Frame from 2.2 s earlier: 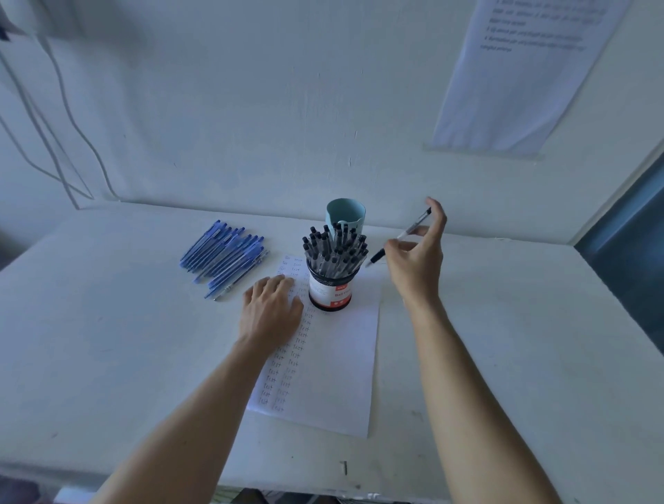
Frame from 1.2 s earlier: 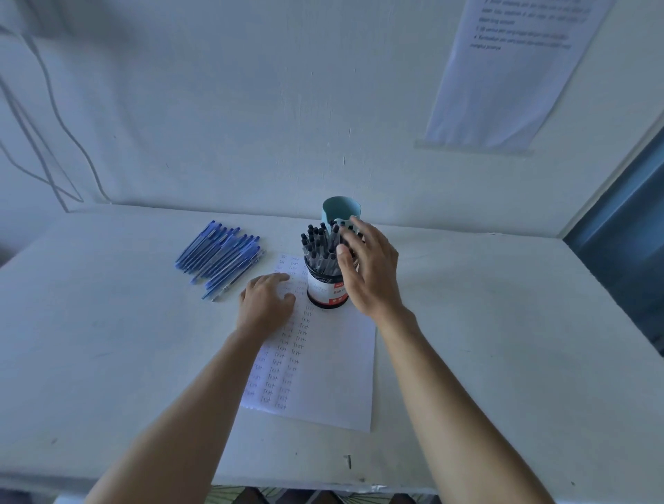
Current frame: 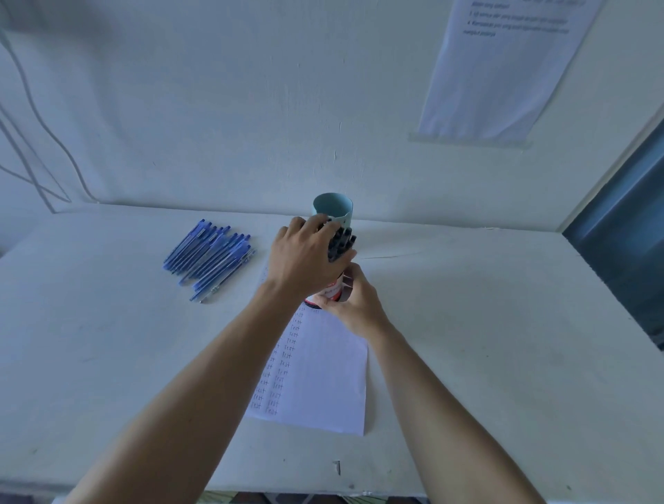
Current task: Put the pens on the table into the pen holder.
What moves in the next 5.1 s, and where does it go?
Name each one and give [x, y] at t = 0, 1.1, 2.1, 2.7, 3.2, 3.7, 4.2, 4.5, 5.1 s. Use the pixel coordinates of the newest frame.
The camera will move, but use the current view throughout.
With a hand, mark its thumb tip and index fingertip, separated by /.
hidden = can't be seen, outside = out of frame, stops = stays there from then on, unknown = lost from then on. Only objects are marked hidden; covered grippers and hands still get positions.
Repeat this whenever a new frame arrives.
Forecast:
black pen holder with white and red label: [331, 285] [364, 265] [388, 268] stops
light teal pen holder: [333, 210] [333, 210] [333, 210] [327, 217] [313, 261] [316, 281] [324, 288] stops
left hand: [352, 251]/[331, 228] [306, 292]/[296, 268] [286, 300]/[277, 273] [287, 300]/[275, 271] [288, 301]/[274, 273] [285, 301]/[273, 275] [208, 264]/[211, 255] [193, 237]/[177, 232] [186, 258]/[169, 253]
right hand: [311, 300]/[332, 270] [346, 273]/[371, 254] [313, 289]/[320, 273] [317, 233]/[355, 217] [298, 281]/[333, 255] [294, 306]/[335, 268] [231, 269]/[217, 267] [224, 261]/[245, 252] [198, 267]/[233, 244]

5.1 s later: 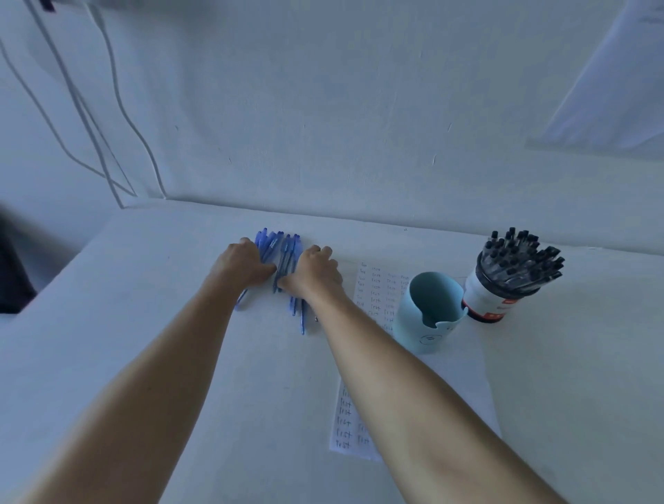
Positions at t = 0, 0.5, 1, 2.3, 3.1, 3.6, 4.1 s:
bunch of blue pens: [259, 256] [247, 262] [277, 251] [412, 229] [427, 270] [426, 270] [425, 263]
bunch of blue pens: [296, 275] [290, 264] [323, 251] [539, 249] [498, 311] [513, 337] [513, 337]
left hand: [266, 267]/[247, 261] [234, 281]/[228, 275] [271, 267]/[268, 272] [428, 248]/[421, 250] [441, 277]/[443, 277] [434, 269]/[453, 278] [431, 269]/[436, 258]
right hand: [281, 279]/[314, 254] [300, 280]/[308, 257] [314, 254]/[320, 250] [476, 245]/[478, 238] [473, 267]/[474, 249] [464, 265]/[455, 260] [484, 287]/[465, 266]

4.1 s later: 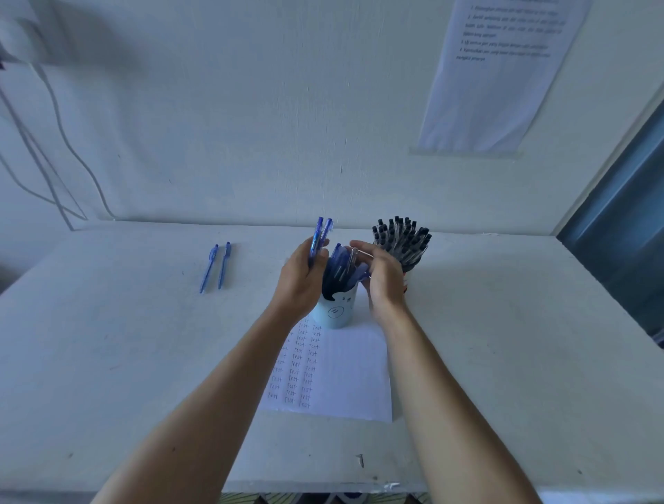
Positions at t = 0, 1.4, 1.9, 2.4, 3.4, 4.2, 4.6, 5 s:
bunch of blue pens: [317, 245] [314, 226] [295, 230] [331, 278] hidden hidden hidden hidden
blue pen: [209, 268] [209, 268] [209, 268] [209, 268] [206, 265] [195, 261] [224, 234] [302, 237]
blue pen: [224, 265] [224, 265] [224, 265] [224, 265] [224, 265] [232, 263] [276, 237] [348, 226]
left hand: [320, 249]/[329, 241] [322, 226]/[333, 226] [313, 223]/[314, 231] [309, 262]/[324, 258] [204, 279]/[202, 273] [188, 270]/[190, 277] [231, 243]/[224, 223] [301, 232]/[300, 237]
right hand: [370, 262]/[351, 246] [382, 220]/[386, 212] [348, 258]/[352, 252] [362, 269]/[350, 261] [237, 275]/[220, 266] [238, 272]/[243, 261] [289, 253]/[288, 227] [344, 225]/[343, 224]

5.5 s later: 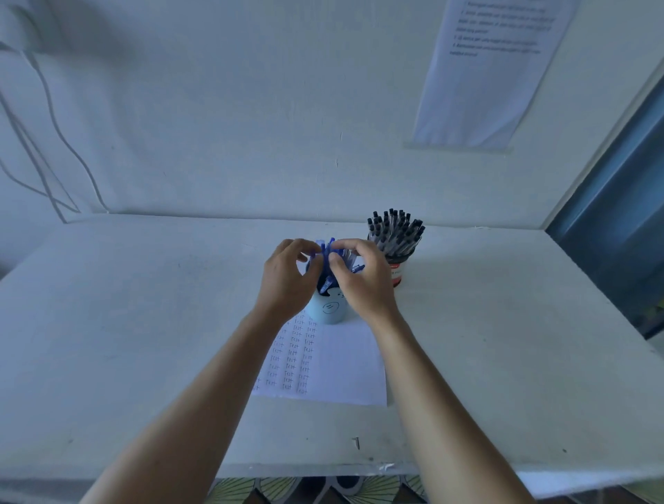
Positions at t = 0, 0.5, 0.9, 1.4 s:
black pen holder with white and red label: [394, 267] [387, 262] [384, 255] [353, 248]
light teal pen holder: [328, 299] [327, 291] [323, 273] [304, 239]
left hand: [316, 255]/[320, 253] [344, 306]/[316, 255] [341, 282]/[320, 252] [322, 240]/[294, 221]
right hand: [334, 255]/[331, 248] [369, 274]/[406, 250] [364, 259]/[388, 240] [331, 247]/[363, 230]

